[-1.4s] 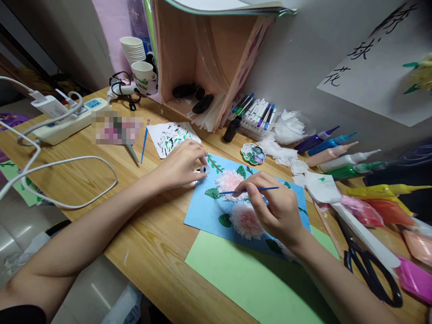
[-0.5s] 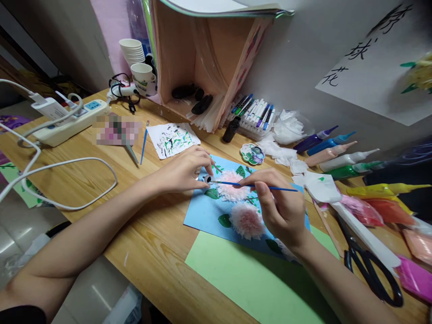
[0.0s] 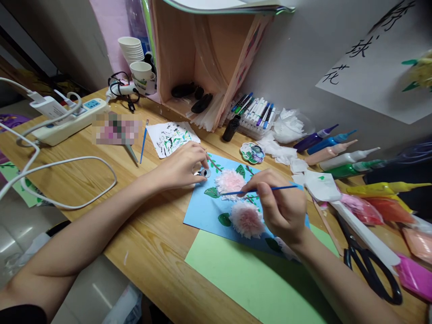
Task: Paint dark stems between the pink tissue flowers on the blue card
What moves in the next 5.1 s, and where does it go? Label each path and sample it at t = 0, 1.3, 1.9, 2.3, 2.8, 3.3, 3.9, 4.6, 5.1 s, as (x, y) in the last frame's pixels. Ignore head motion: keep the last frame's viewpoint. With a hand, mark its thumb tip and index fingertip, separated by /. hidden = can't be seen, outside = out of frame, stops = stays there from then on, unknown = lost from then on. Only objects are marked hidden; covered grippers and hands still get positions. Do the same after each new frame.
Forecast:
thin blue paintbrush: (259, 190) (251, 187) (247, 189) (246, 191) (252, 192) (249, 191) (257, 187) (197, 222) (247, 230)
small clear ink cap: (203, 172) (203, 172) (203, 171) (203, 171) (203, 172) (204, 172) (203, 172) (228, 196) (231, 189)
left hand: (207, 178)/(207, 171) (207, 178)/(207, 171) (207, 179)/(206, 171) (207, 179)/(207, 171) (207, 178)/(206, 171) (208, 178)/(206, 171) (206, 178)/(205, 170) (231, 204)/(226, 195) (229, 193)/(228, 187)
right hand: (259, 185)/(244, 195) (251, 182)/(239, 192) (244, 186)/(234, 194) (244, 187)/(236, 196) (249, 188)/(240, 198) (246, 187)/(238, 196) (256, 180)/(246, 191) (200, 243)/(186, 230) (246, 271)/(226, 239)

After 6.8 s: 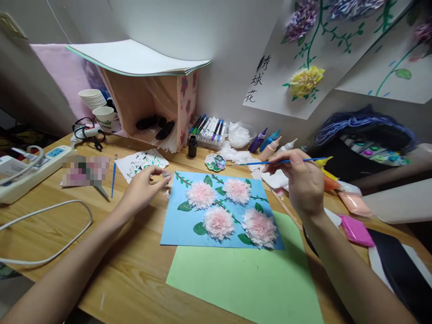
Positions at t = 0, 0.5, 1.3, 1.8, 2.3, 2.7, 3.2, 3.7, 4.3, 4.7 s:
thin blue paintbrush: (278, 162) (295, 166) (306, 163) (318, 160) (319, 157) (296, 167) (264, 194) (270, 196) (257, 199) (254, 199)
small clear ink cap: (166, 176) (158, 175) (162, 177) (162, 177) (162, 177) (162, 177) (162, 177) (162, 174) (199, 200) (198, 198)
blue card with pink tissue flowers: (221, 209) (221, 209) (222, 209) (225, 211) (224, 220) (223, 234) (225, 228) stops
left hand: (171, 176)/(166, 175) (164, 177)/(162, 174) (172, 210)/(167, 199) (176, 206)/(170, 203) (176, 203)/(167, 199) (180, 189)/(177, 188) (169, 180)/(166, 169) (166, 177)/(167, 169) (199, 206)/(201, 195) (198, 204)/(200, 194)
right hand: (291, 155)/(271, 163) (308, 158)/(288, 166) (319, 154)/(300, 162) (344, 152)/(320, 159) (354, 149)/(331, 156) (315, 158)/(296, 169) (266, 191)/(260, 201) (267, 193)/(261, 201) (256, 194)/(253, 204) (253, 196)/(250, 204)

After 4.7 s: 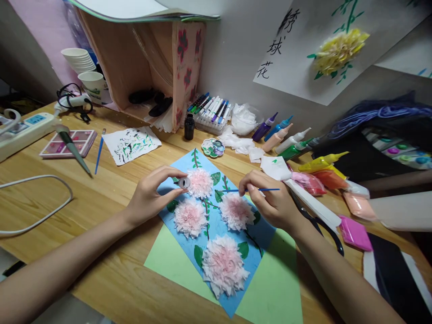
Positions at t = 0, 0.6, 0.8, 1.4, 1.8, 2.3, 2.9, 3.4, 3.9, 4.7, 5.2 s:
thin blue paintbrush: (248, 190) (250, 190) (251, 189) (253, 187) (252, 188) (250, 190) (263, 187) (252, 187) (246, 190) (247, 180) (244, 180)
small clear ink cap: (184, 183) (184, 183) (184, 184) (183, 184) (183, 184) (183, 183) (184, 185) (190, 192) (192, 194) (190, 188) (190, 188)
left hand: (184, 189)/(187, 178) (184, 189)/(186, 178) (185, 189)/(187, 178) (184, 189)/(186, 178) (184, 189)/(186, 178) (184, 189)/(186, 179) (186, 191)/(187, 179) (194, 201)/(193, 177) (195, 204)/(195, 180) (190, 195)/(189, 172) (190, 196)/(189, 174)
right hand: (248, 185)/(243, 195) (249, 184)/(244, 195) (249, 181)/(245, 195) (250, 178)/(244, 195) (248, 180)/(244, 195) (246, 184)/(243, 198) (259, 181)/(246, 194) (256, 179)/(234, 195) (246, 183)/(229, 199) (244, 171)/(237, 189) (241, 169)/(236, 188)

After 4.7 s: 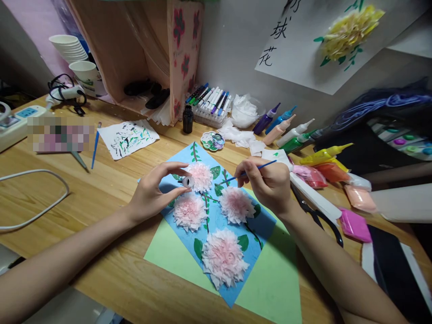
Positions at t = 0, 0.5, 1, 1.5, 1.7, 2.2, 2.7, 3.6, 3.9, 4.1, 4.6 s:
thin blue paintbrush: (247, 173) (244, 172) (248, 169) (244, 173) (244, 174) (247, 171) (245, 172) (240, 193) (240, 192) (252, 187) (253, 166)
right hand: (244, 163)/(237, 182) (241, 161)/(236, 181) (243, 159)/(238, 178) (241, 162)/(240, 185) (239, 162)/(240, 186) (246, 158)/(236, 179) (240, 162)/(237, 183) (243, 192)/(222, 199) (243, 190)/(223, 198) (260, 181)/(231, 192) (263, 144)/(250, 170)

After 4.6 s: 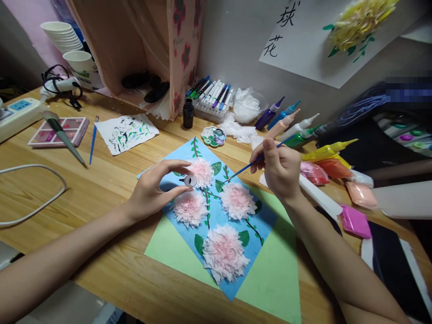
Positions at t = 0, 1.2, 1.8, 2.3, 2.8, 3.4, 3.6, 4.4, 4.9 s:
thin blue paintbrush: (257, 161) (252, 168) (245, 181) (276, 175) (233, 157) (255, 159) (216, 164) (180, 191) (181, 192)
small clear ink cap: (190, 181) (190, 181) (189, 181) (188, 180) (175, 173) (172, 167) (149, 142) (157, 148) (158, 149)
left hand: (190, 187)/(191, 165) (190, 188)/(190, 165) (190, 187)/(190, 165) (188, 187)/(189, 163) (179, 183)/(170, 152) (175, 176)/(165, 147) (156, 147)/(143, 125) (162, 154)/(152, 135) (163, 155)/(154, 136)
right hand: (268, 138)/(253, 166) (261, 150)/(246, 174) (239, 176)/(240, 190) (281, 167)/(252, 183) (229, 145)/(204, 174) (262, 143)/(214, 175) (218, 152)/(199, 175) (170, 190)/(171, 198) (172, 190)/(175, 199)

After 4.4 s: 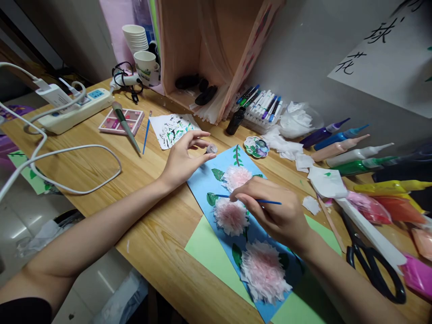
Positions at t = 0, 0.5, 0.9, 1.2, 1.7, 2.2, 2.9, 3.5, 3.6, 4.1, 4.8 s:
thin blue paintbrush: (246, 199) (248, 200) (248, 200) (287, 190) (289, 178) (304, 186) (250, 194) (251, 194) (249, 194) (254, 198) (250, 196)
small clear ink cap: (211, 149) (212, 151) (213, 151) (214, 154) (221, 167) (220, 161) (211, 151) stops
left hand: (215, 156)/(210, 136) (216, 157)/(211, 137) (216, 158)/(211, 137) (217, 161)/(213, 139) (225, 176)/(225, 147) (221, 168)/(220, 144) (216, 158)/(210, 137) stops
right hand: (238, 196)/(233, 203) (240, 196)/(237, 205) (241, 196)/(238, 206) (291, 182)/(264, 191) (295, 172)/(266, 180) (318, 178)/(276, 186) (244, 190)/(235, 199) (247, 189)/(239, 197) (245, 190)/(238, 200) (246, 194)/(238, 203) (244, 192)/(238, 202)

